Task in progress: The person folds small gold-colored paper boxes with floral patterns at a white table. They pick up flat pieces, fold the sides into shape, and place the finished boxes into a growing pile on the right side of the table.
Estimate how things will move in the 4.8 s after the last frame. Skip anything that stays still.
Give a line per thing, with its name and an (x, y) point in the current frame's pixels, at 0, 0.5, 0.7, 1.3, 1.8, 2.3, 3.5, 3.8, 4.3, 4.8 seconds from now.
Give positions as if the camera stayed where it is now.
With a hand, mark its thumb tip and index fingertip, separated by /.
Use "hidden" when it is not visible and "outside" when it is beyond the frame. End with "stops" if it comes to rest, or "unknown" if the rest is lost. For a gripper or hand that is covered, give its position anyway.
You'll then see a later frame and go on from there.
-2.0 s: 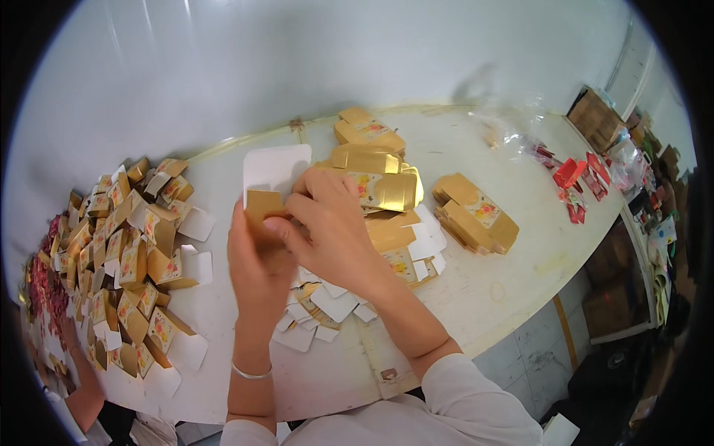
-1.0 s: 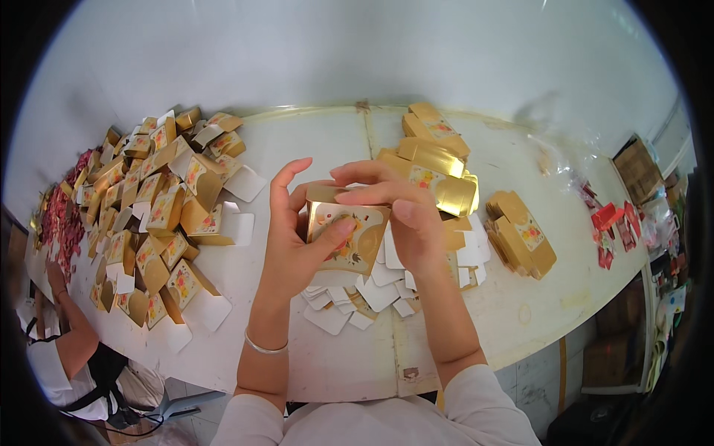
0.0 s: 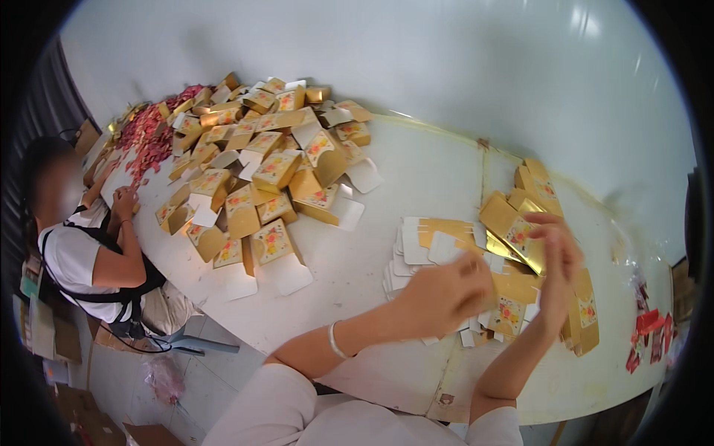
gold floral paper box: (509, 309) (509, 309) (521, 308) (549, 250) (526, 238) (513, 245) (513, 251) (506, 267) hidden hidden
gold floral paper box: hidden hidden hidden hidden (534, 310) (534, 310) (534, 310) (534, 310) (534, 310) (493, 302)
left hand: (471, 290)/(476, 279) (453, 264)/(460, 223) (499, 322)/(519, 274) (469, 243)/(462, 220) (471, 256)/(458, 191) (473, 260)/(460, 228) (475, 261)/(462, 196) (470, 270)/(459, 239) (442, 241)/(457, 186) (470, 311)/(475, 262)
right hand: (546, 229)/(530, 242) (611, 250)/(598, 251) (618, 261)/(606, 258) (525, 237)/(532, 237) (479, 235)/(497, 225) (497, 220)/(492, 196) (482, 244)/(473, 226) (509, 228)/(508, 211) (641, 314)/(640, 284) (641, 341)/(641, 313)

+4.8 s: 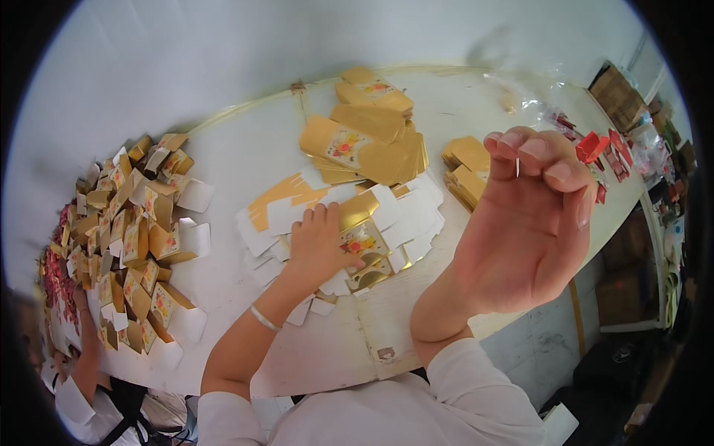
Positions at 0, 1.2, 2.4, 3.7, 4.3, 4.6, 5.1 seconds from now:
gold floral paper box: (361, 241) (217, 218) (199, 247) hidden hidden hidden hidden
gold floral paper box: hidden (325, 271) (325, 271) (357, 236) (266, 193) (254, 199) (265, 231)
left hand: (360, 255)/(334, 207) (284, 238)/(229, 182) (269, 243)/(225, 174) (353, 249)/(336, 201) (286, 211)/(229, 164) (266, 215)/(210, 164) (260, 225)/(220, 202)
right hand: (574, 213)/(539, 172) (285, 149)/(263, 145) (260, 192)/(238, 182) (516, 156)/(501, 100) (258, 209)/(266, 193) (281, 156)/(283, 114) (275, 194)/(241, 166)

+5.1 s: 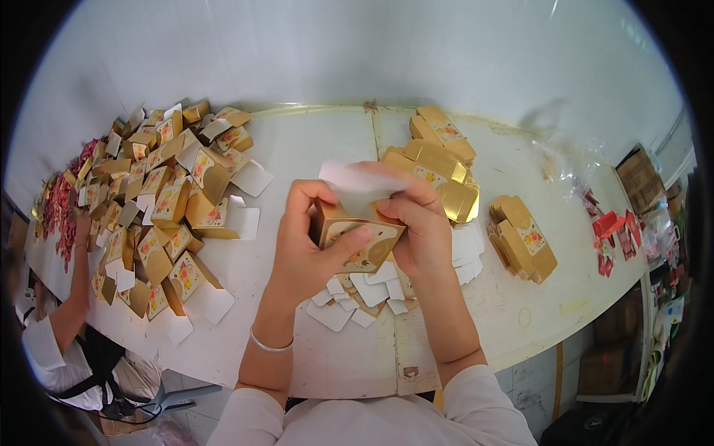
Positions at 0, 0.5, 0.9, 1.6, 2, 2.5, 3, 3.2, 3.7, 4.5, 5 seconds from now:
gold floral paper box: (357, 234) (349, 240) (353, 242) (342, 246) hidden hidden hidden hidden hidden hidden hidden
gold floral paper box: (411, 281) (411, 281) (411, 281) (411, 281) (411, 281) (416, 243) (387, 200) (383, 208) (367, 225) (355, 240) (345, 250)
left hand: (365, 228)/(330, 194) (361, 235)/(330, 170) (366, 241)/(340, 173) (350, 230)/(335, 214) (267, 184)/(247, 137) (402, 258)/(383, 214) (383, 233)/(350, 172) (372, 231)/(343, 174) (370, 241)/(342, 207) (372, 247)/(329, 162) (349, 234)/(322, 209)
right hand: (388, 205)/(365, 169) (369, 212)/(356, 188) (368, 206)/(355, 186) (366, 215)/(361, 189) (558, 197)/(543, 156) (548, 202)/(542, 174) (371, 205)/(388, 201) (373, 204)/(390, 183) (386, 195)/(372, 160) (369, 209)/(359, 190) (358, 214)/(354, 195)

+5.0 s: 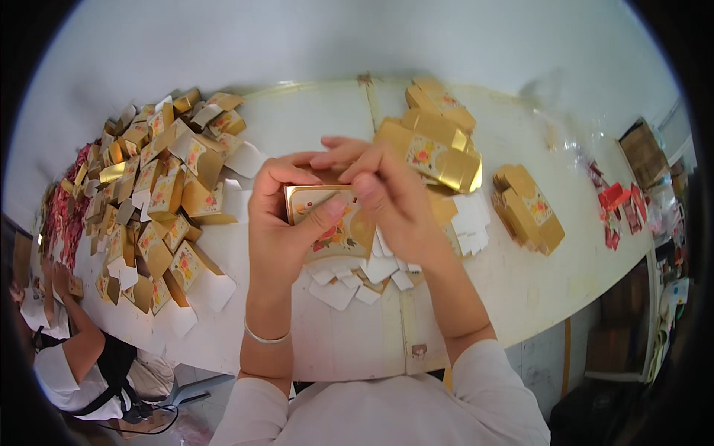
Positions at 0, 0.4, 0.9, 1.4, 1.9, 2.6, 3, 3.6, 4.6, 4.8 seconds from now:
gold floral paper box: (328, 221) (220, 157) hidden hidden hidden hidden hidden hidden hidden hidden
gold floral paper box: (444, 225) (444, 225) (430, 236) (395, 160) (356, 183) (323, 205) (328, 206) (201, 154) hidden hidden
gold floral paper box: hidden hidden (460, 238) (460, 238) (460, 238) (460, 238) (460, 238) (460, 238) (397, 170) (368, 155)
left hand: (344, 207)/(313, 183) (230, 159)/(202, 114) (410, 251)/(395, 207) (368, 197)/(321, 162) (369, 204)/(324, 143) (357, 208)/(311, 137) (359, 213)/(321, 142) (258, 167)/(235, 137) (363, 199)/(337, 175) (350, 190)/(316, 173)
right hand: (351, 185)/(346, 165) (549, 152)/(528, 126) (587, 194)/(570, 164) (387, 170)/(397, 163) (411, 134)/(400, 111) (365, 184)/(343, 171) (369, 176)/(351, 162) (538, 154)/(515, 125) (469, 156)/(475, 132) (377, 175)/(390, 148)

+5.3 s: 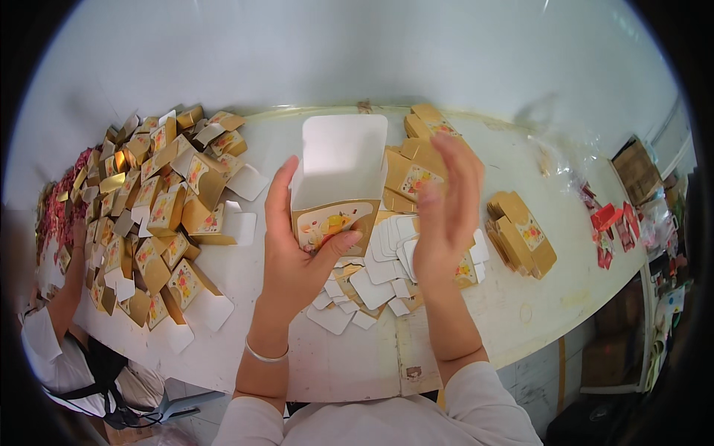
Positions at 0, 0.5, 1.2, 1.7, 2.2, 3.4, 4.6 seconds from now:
gold floral paper box: (336, 217) (341, 240) (334, 245) (348, 240) hidden hidden hidden
gold floral paper box: (463, 265) (463, 265) (463, 265) (463, 265) (463, 265) (348, 204) (356, 250)
left hand: (364, 237)/(310, 165) (346, 229)/(311, 186) (352, 240)/(322, 174) (309, 231)/(291, 210) (430, 268)/(421, 211) (365, 224)/(320, 166) (334, 242)/(321, 197)
right hand: (404, 183)/(410, 153) (377, 210)/(354, 182) (360, 209)/(343, 189) (340, 221)/(359, 176) (347, 297)/(367, 267) (357, 208)/(378, 207) (383, 213)/(373, 175)

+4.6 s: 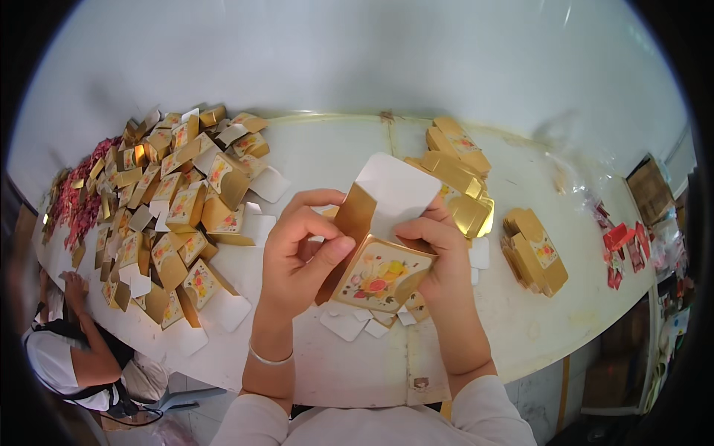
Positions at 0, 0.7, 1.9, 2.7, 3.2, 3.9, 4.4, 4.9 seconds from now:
gold floral paper box: (377, 262) (362, 253) (348, 267) hidden hidden hidden hidden hidden
gold floral paper box: hidden hidden hidden (397, 254) (369, 211) (375, 219) (372, 250) (377, 260)
left hand: (357, 254)/(348, 209) (374, 259)/(331, 204) (368, 259)/(351, 224) (395, 259)/(376, 219) (377, 231)/(349, 190) (378, 237)/(341, 178) (370, 236)/(334, 199) (382, 256)/(356, 190)
right hand: (405, 227)/(398, 189) (414, 245)/(391, 236) (370, 246)/(379, 239) (594, 258)/(560, 234) (388, 212)/(398, 203) (424, 179)/(394, 166) (401, 222)/(382, 198) (391, 220)/(379, 200)

